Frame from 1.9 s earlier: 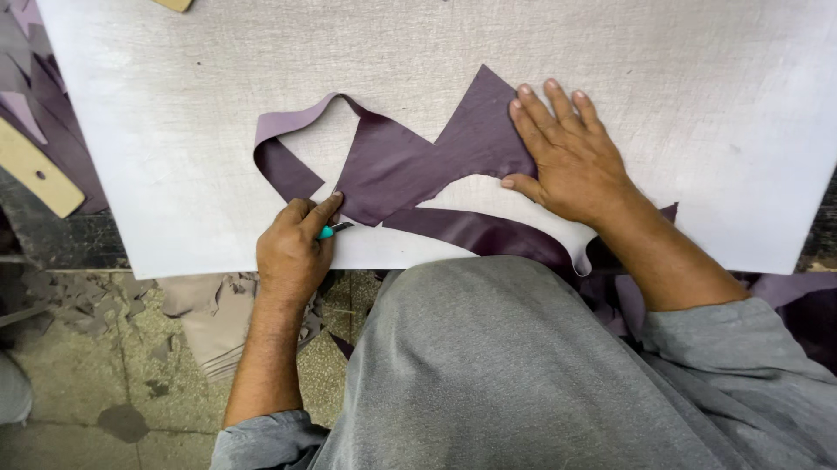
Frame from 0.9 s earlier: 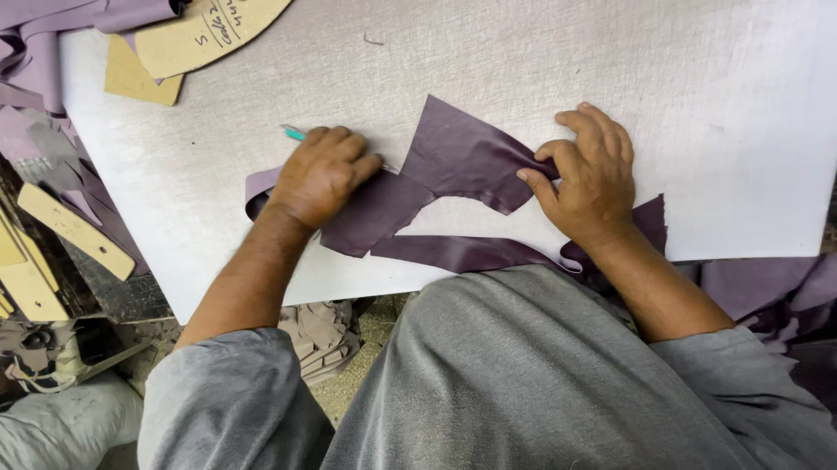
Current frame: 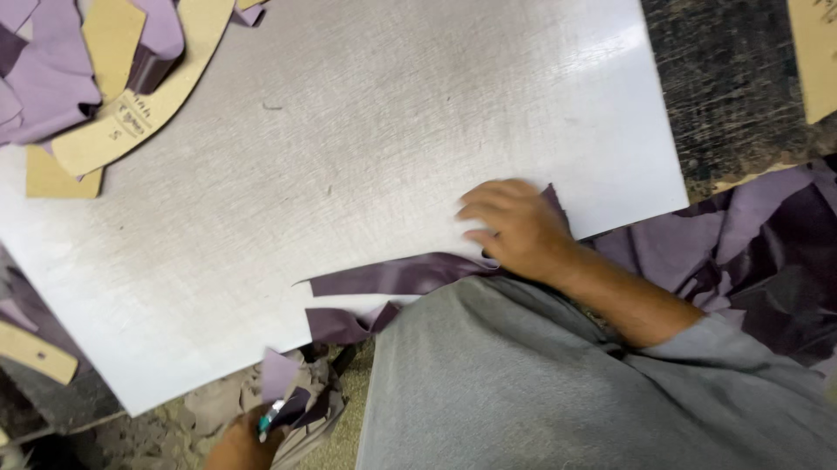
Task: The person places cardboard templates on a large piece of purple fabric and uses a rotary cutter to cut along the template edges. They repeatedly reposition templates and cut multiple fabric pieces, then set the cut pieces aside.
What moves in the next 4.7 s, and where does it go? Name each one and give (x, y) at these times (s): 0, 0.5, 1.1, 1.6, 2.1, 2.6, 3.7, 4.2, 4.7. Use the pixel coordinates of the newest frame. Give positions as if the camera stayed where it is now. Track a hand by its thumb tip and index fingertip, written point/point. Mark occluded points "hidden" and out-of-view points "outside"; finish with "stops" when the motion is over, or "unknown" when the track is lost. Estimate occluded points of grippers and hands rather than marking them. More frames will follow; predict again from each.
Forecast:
teal-handled cutting knife: (265, 422) (359, 288) (414, 301) (306, 339) (164, 390) (222, 209) (291, 303) (211, 236) (127, 216)
large purple leather piece: (438, 272) (459, 257) (457, 283) (408, 288) (368, 287) (370, 148) (383, 178) (377, 170) (379, 180)
left hand: (283, 415)/(271, 390) (384, 299)/(362, 259) (462, 317)/(441, 255) (384, 221)/(380, 200) (184, 342)/(180, 327) (241, 196)/(212, 188) (311, 292)/(294, 283) (216, 238)/(199, 220) (134, 213)/(120, 198)
right hand: (466, 239)/(463, 217) (528, 237)/(540, 224) (479, 280)/(479, 271) (488, 315)/(486, 294) (567, 240)/(569, 229) (523, 87)/(545, 44) (496, 173)/(520, 107) (322, 277)/(301, 212) (474, 180)/(509, 114)

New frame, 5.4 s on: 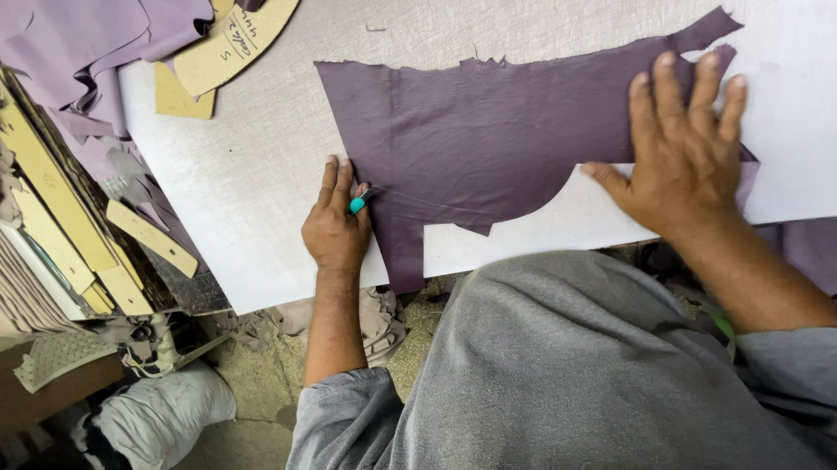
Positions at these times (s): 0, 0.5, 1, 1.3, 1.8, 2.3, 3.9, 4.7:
teal-handled cutting knife: (357, 204) (346, 231) (345, 227) (347, 221) (350, 218) (355, 210) (189, 106) (77, 209)
notched cardboard template with hole: (186, 81) (186, 81) (186, 81) (186, 81) (186, 81) (186, 81) (201, 18) (113, 140)
long curved cardboard template: (255, 29) (255, 29) (255, 29) (255, 29) (255, 29) (255, 29) (255, 29) (283, 37)
left hand: (365, 182)/(347, 162) (333, 207)/(325, 202) (330, 205)/(325, 200) (334, 205)/(326, 198) (337, 203)/(330, 196) (349, 202)/(336, 190) (210, 92)/(157, 68) (86, 186)/(86, 187)
right hand: (577, 173)/(632, 82) (444, 184)/(396, 124) (445, 263)/(406, 200) (453, 225)/(434, 157) (439, 208)/(432, 140) (441, 164)/(438, 93) (587, 137)/(657, 58) (605, 140)/(666, 71)

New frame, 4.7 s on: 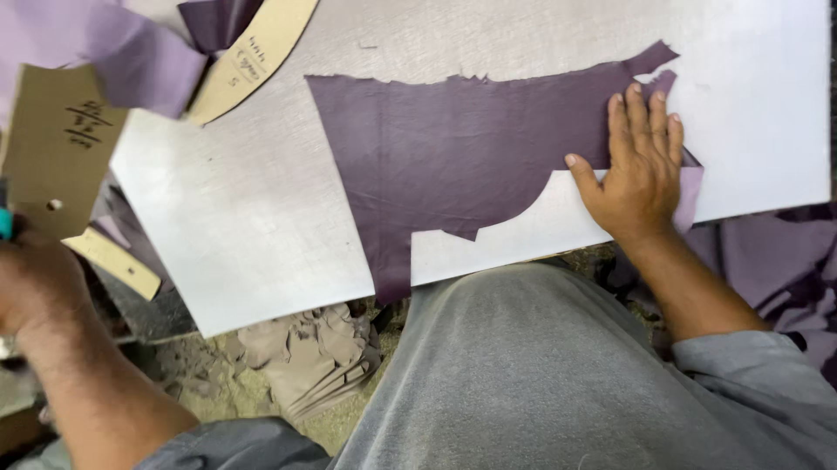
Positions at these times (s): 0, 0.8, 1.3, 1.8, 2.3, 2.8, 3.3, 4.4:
teal-handled cutting knife: (5, 225) (26, 381) (270, 296) (394, 215) (419, 204) (409, 228) (410, 224) (434, 240)
notched cardboard template with hole: (63, 144) (119, 240) (332, 204) (499, 165) (529, 149) (520, 151) stops
long curved cardboard template: (272, 39) outside stops
left hand: (20, 198)/(19, 199) (50, 358)/(42, 357) (293, 274)/(293, 277) (414, 209)/(402, 214) (425, 201)/(424, 190) (412, 227)/(409, 205) (421, 218)/(409, 205) (465, 232)/(456, 216)
right hand: (570, 157)/(618, 97) (572, 163)/(612, 105) (585, 165)/(621, 104) (588, 170)/(605, 125) (579, 158)/(599, 117) (584, 154)/(601, 121) stops

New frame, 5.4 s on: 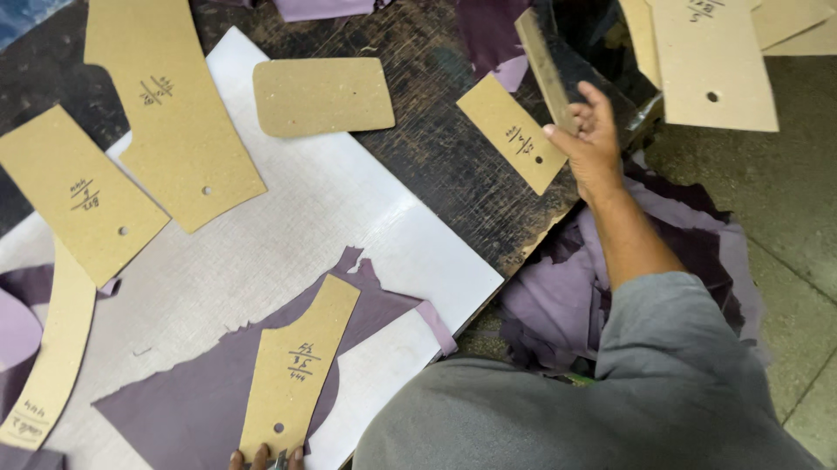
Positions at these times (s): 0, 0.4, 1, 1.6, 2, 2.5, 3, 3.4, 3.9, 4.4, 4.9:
teal-handled cutting knife: (279, 462) outside outside (257, 291) (266, 261) (321, 285) (216, 382) (177, 349) (257, 341) hidden hidden
small rectangular cardboard template: (547, 76) (450, 151) hidden hidden hidden hidden hidden hidden hidden hidden hidden
left hand: (295, 431)/(264, 425) (302, 451)/(265, 451) (290, 458)/(261, 446) (332, 301)/(336, 289) (322, 291)/(329, 282) (324, 294)/(319, 287) (289, 345)/(291, 331) (254, 349)/(261, 334) (253, 353)/(252, 342) (248, 446)/(247, 432) outside/(234, 469)
right hand: (543, 131)/(581, 80) (479, 190)/(486, 156) (342, 395)/(318, 368) (338, 399)/(315, 367) (338, 399)/(316, 368) (352, 408)/(337, 377) (351, 408)/(325, 379) (350, 410)/(327, 379) (345, 405)/(321, 377) (355, 399)/(333, 371) (351, 397)/(319, 365)

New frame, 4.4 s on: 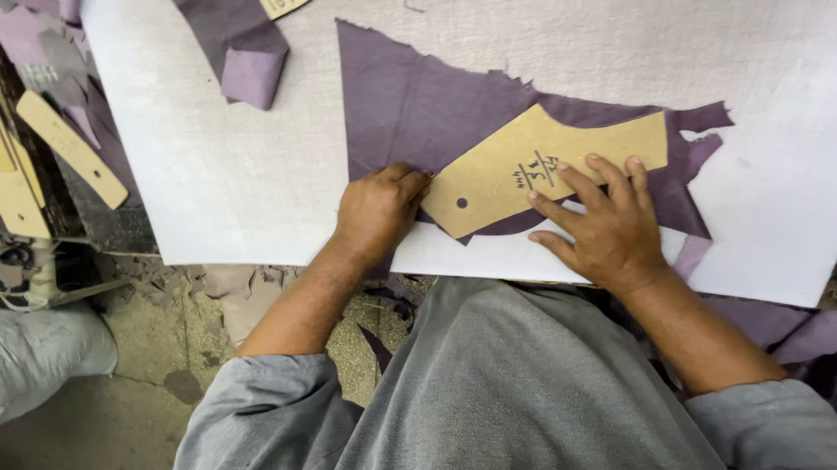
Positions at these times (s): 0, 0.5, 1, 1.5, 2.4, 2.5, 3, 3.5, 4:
teal-handled cutting knife: hidden hidden hidden (500, 265) (543, 216) (501, 227) (385, 255) (239, 77) (124, 182)
large purple leather piece: (477, 144) (477, 144) (477, 144) (477, 144) (477, 144) (477, 144) (477, 144) (477, 144) (455, 153)
notched cardboard template with hole: (539, 167) (539, 167) (539, 167) (539, 167) (539, 167) (539, 167) (531, 176) (518, 233) (518, 233)
folded purple and lilac leather piece: (242, 52) (242, 52) (242, 52) (242, 52) (242, 52) (242, 52) (242, 52) (234, 14) (201, 116)
left hand: (420, 189)/(426, 177) (388, 213)/(393, 193) (437, 204)/(421, 194) (501, 275)/(494, 257) (622, 195)/(636, 159) (578, 203)/(588, 171) (397, 252)/(389, 234) (257, 64)/(238, 47) (149, 133)/(151, 135)
right hand: (531, 246)/(536, 203) (533, 242)/(532, 186) (517, 218)/(475, 205) (562, 163)/(543, 153) (574, 115)/(527, 102) (578, 115)/(530, 102) (543, 195)/(528, 115) (595, 166)/(647, 112) (642, 122)/(657, 124)

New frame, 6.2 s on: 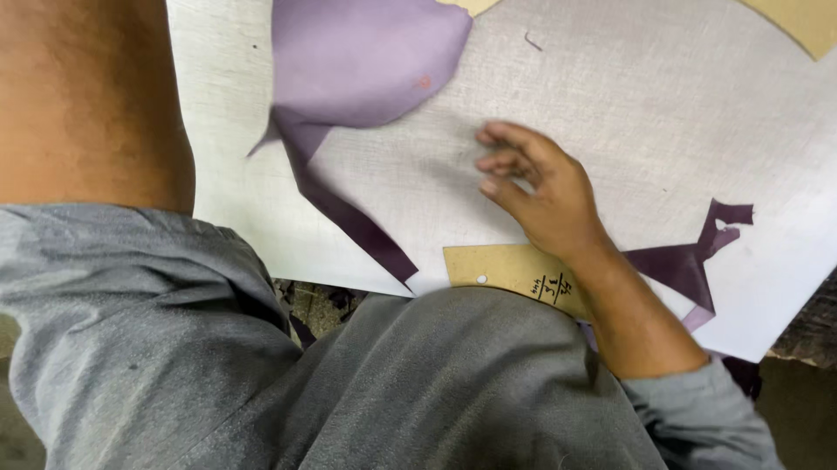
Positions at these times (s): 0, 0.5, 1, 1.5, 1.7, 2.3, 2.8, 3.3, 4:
teal-handled cutting knife: hidden hidden hidden (358, 196) (391, 246) (392, 248) (383, 262) (373, 277) (387, 286)
large purple leather piece: hidden (391, 111) (477, 169) (490, 182) (487, 178) (486, 169) (490, 175) (486, 181) (498, 170)
notched cardboard template with hole: (543, 281) (543, 281) (543, 281) (543, 281) (539, 287) (542, 296) outside hidden hidden
thin jagged purple leather offcut: (687, 261) (687, 261) (687, 261) (687, 261) (687, 261) (687, 261) (687, 261) (687, 261) (651, 361)
right hand: (482, 185)/(491, 125) (408, 51)/(393, 66) (573, 201)/(583, 193) (598, 318)/(617, 265) (593, 331)/(607, 280) (601, 341)/(610, 317) outside (733, 304)/(786, 281) (660, 363)/(657, 338)

